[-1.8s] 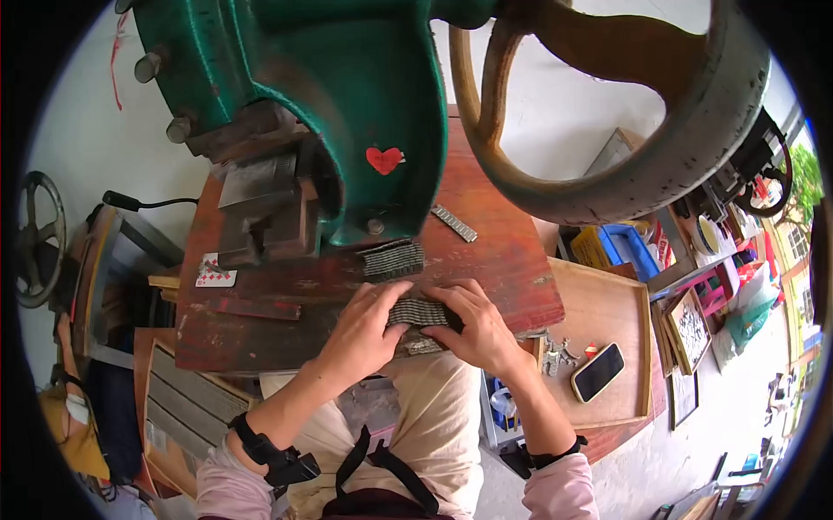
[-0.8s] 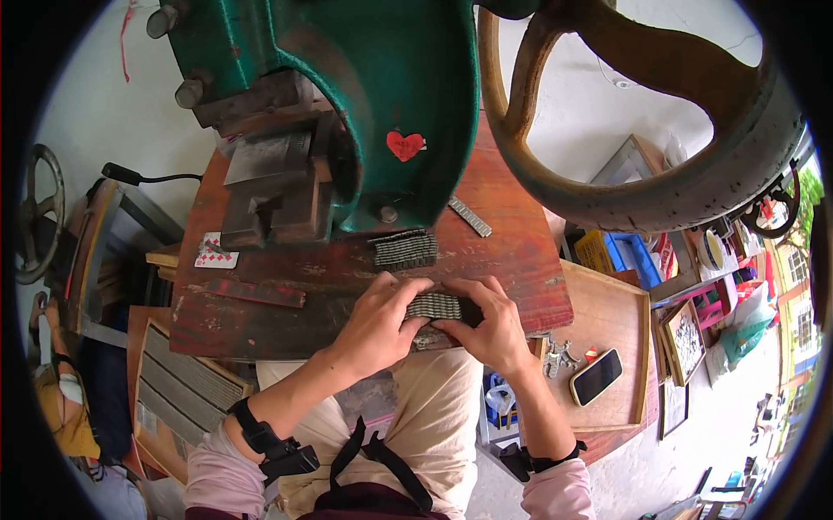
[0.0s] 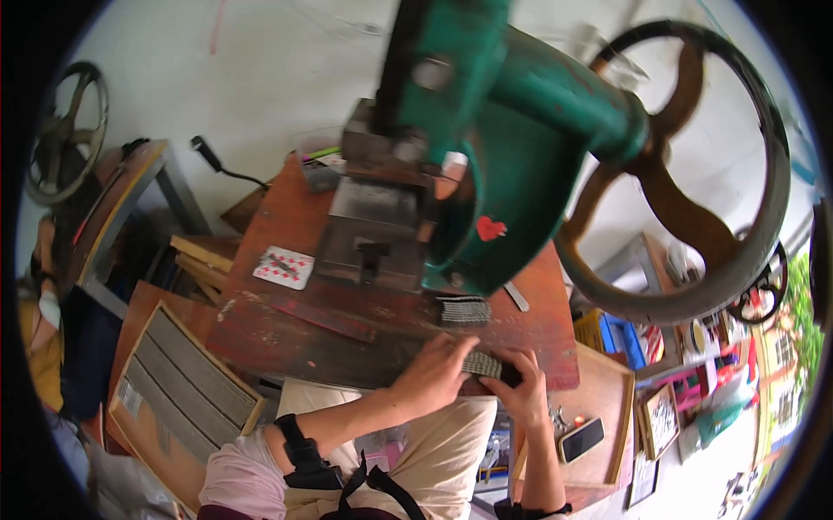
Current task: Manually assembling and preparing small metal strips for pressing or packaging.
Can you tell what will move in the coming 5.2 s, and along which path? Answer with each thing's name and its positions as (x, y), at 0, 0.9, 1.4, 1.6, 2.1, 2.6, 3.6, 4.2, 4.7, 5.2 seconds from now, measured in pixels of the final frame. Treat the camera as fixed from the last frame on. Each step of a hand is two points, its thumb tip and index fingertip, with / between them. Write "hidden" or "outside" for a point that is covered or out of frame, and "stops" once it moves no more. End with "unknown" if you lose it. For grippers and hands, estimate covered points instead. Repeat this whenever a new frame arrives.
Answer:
stack of metal link strips: (482, 364) (394, 191) (402, 190) (391, 187) (391, 187) (391, 187) (398, 188) (393, 184) stops
flat red bar: (325, 320) (325, 320) (352, 233) (367, 207) (381, 201) (383, 200) (374, 201) (368, 197) stops
metal link strip: hidden hidden hidden hidden hidden hidden hidden (276, 267) (363, 369) (394, 400)
left hand: (467, 375)/(477, 338) (346, 192)/(319, 150) (318, 254)/(318, 227) (350, 212)/(340, 186) (372, 206)/(351, 180) (373, 203)/(359, 179) (366, 175)/(359, 178) (235, 252)/(254, 252) (367, 378)/(361, 353) (399, 414)/(398, 379)
right hand: (480, 387)/(492, 354) (415, 201)/(449, 167) (428, 203)/(455, 172) (418, 247)/(447, 206) (481, 348)/(487, 333) (442, 303)/(454, 280) (395, 206)/(425, 182) (394, 256)/(430, 221) (389, 382)/(391, 366) (418, 413)/(414, 402)

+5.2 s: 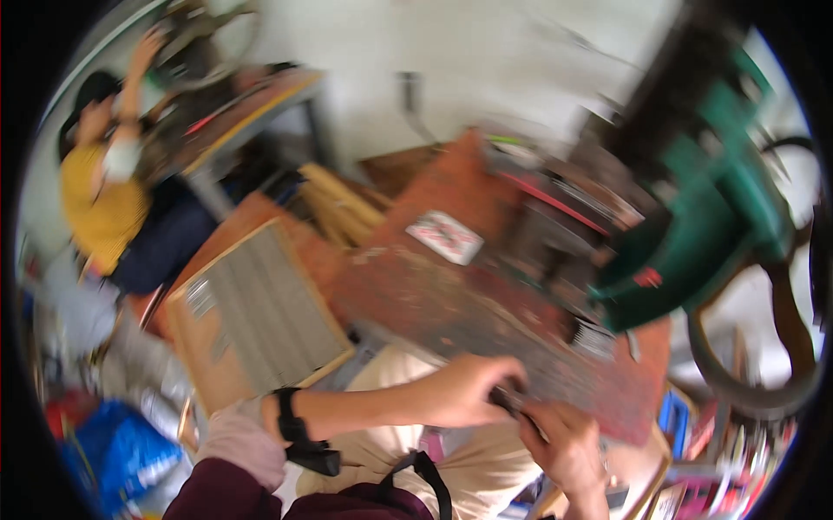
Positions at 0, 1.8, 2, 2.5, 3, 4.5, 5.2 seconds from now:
flat red bar: (552, 201) (552, 201) (552, 201) (552, 201) (552, 201) (559, 206) (571, 211)
metal link strip: (509, 402) (508, 378) (513, 380) (527, 366) (541, 346) (563, 362) (561, 394)
left hand: (508, 417)/(521, 383) (517, 390)/(520, 372) (510, 380)/(517, 359) (510, 382)/(527, 346) (522, 352)/(533, 317) (557, 214)/(546, 183) (557, 210)/(546, 179)
right hand: (525, 422)/(528, 410) (519, 406)/(533, 385) (521, 407)/(549, 372) (534, 391)/(555, 366) (546, 368)/(568, 344) (567, 383)/(574, 371) (582, 402)/(584, 391)

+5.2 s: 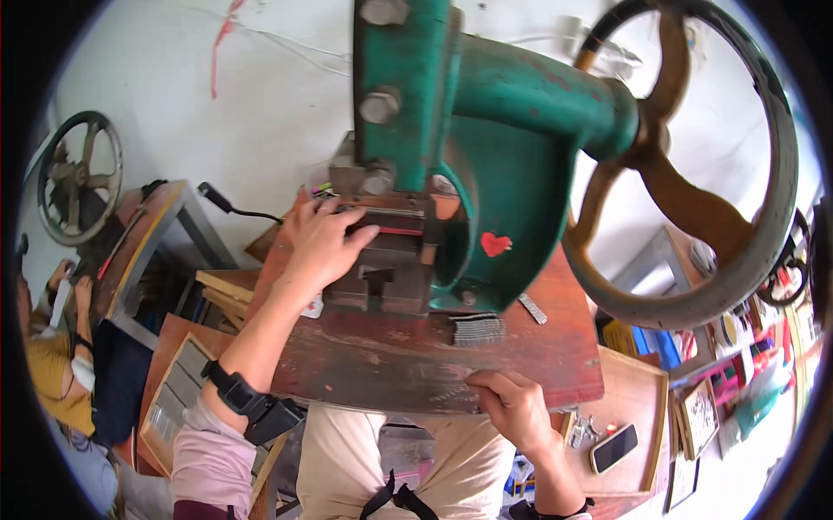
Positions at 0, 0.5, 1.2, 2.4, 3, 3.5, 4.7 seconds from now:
stack of metal link strips: (393, 213) (393, 213) (393, 213) (378, 214) stops
flat red bar: (381, 226) (360, 229) (359, 228) (364, 231) (372, 230) (365, 233) (348, 227)
metal link strip: (450, 393) (437, 380) (361, 316) hidden hidden hidden hidden
left hand: (366, 233)/(349, 209) (350, 233)/(337, 215) (345, 233)/(327, 206) (349, 237)/(338, 217) (361, 238)/(351, 218) (348, 224)/(338, 217) (256, 334)/(272, 333)
right hand: (479, 389)/(472, 380) (460, 376)/(457, 366) (394, 303)/(394, 288) (411, 228)/(411, 212) (388, 231)/(418, 213) (378, 234)/(410, 215) (336, 361)/(338, 329)

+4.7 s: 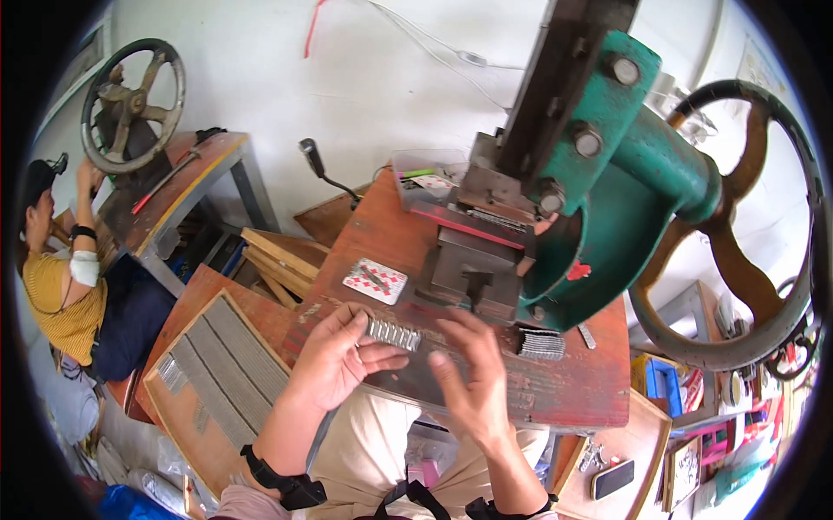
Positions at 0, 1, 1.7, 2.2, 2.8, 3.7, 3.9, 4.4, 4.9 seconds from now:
metal link strip: (391, 334) (442, 380) (451, 381) (453, 391) (439, 393) (443, 393) (443, 394) (447, 400) (453, 400)
left hand: (353, 311)/(370, 313) (439, 381)/(432, 358) (448, 386)/(447, 365) (445, 389)/(427, 381) (452, 394)/(435, 375) unknown
right hand: (437, 355)/(448, 324) (450, 396)/(462, 371) (462, 405)/(484, 362) (465, 409)/(473, 380) (460, 411)/(470, 386) (467, 414)/(475, 387) (468, 411)/(478, 387) (474, 419)/(483, 401) (477, 424)/(485, 398)

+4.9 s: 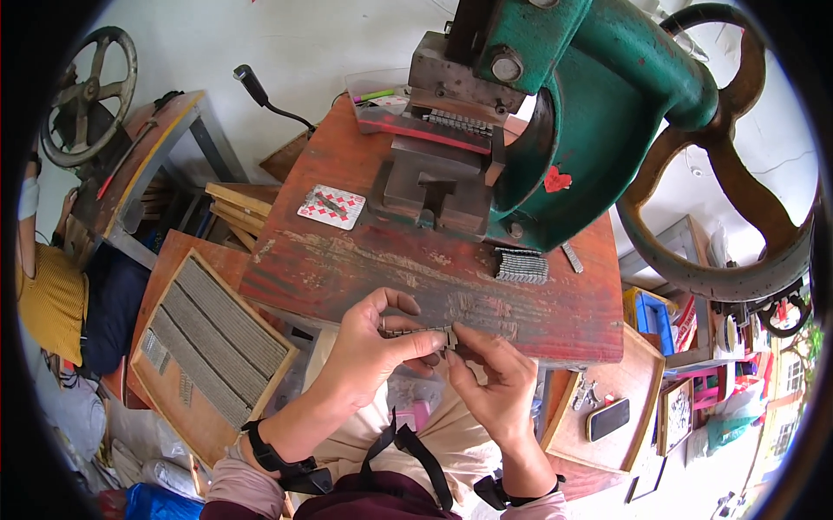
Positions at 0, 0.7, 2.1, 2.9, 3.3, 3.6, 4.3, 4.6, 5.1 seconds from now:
metal link strip: (420, 331) (421, 333) (423, 338) (429, 339) (428, 341) (425, 343) (428, 345) (428, 343) (432, 357)
left hand: (437, 335)/(416, 309) (443, 335)/(417, 308) (445, 341)/(421, 310) (451, 342)/(426, 313) (449, 345)/(425, 314) (446, 347)/(421, 316) (448, 348)/(424, 319) (449, 348)/(423, 316) (454, 362)/(432, 327)
right hand: (450, 359)/(457, 327) (453, 358)/(459, 324) (452, 363)/(461, 334) (456, 362)/(467, 332) (458, 364)/(466, 336) (454, 367)/(462, 336) (456, 368)/(465, 337) (454, 363)/(465, 335) (462, 376)/(467, 350)

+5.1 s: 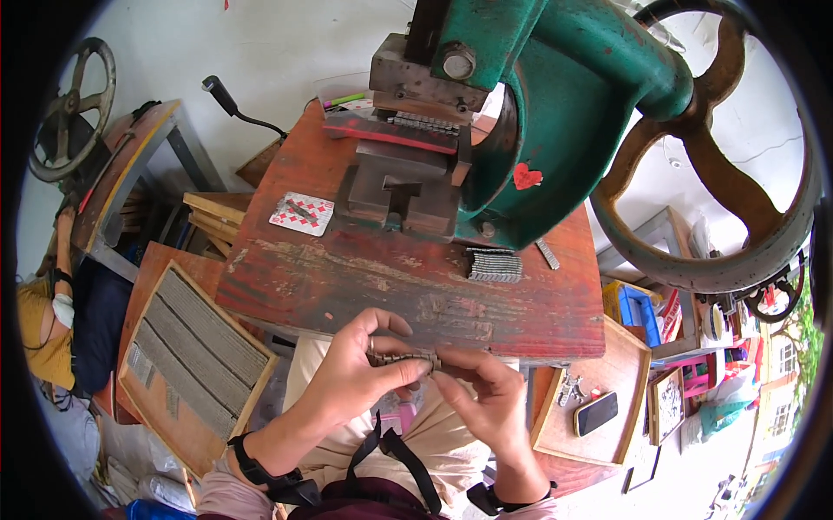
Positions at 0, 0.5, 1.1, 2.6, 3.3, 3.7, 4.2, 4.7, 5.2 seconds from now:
metal link strip: (405, 359) (399, 391) (400, 413) (433, 379) (445, 380) (445, 381) (444, 377) (422, 333) (441, 312)
left hand: (426, 363)/(404, 329) (420, 407)/(413, 369) (407, 438)/(419, 411) (453, 400)/(443, 378) (460, 386)/(451, 364) (461, 390)/(451, 364) (461, 390)/(452, 360) (438, 341)/(426, 314) (381, 169)/(350, 136)
right hand: (436, 377)/(441, 350) (436, 397)/(437, 385) (434, 443)/(429, 427) (460, 421)/(472, 393) (461, 402)/(476, 372) (464, 402)/(475, 375) (465, 399)/(475, 373) (445, 351)/(453, 330) (468, 307)/(477, 301)

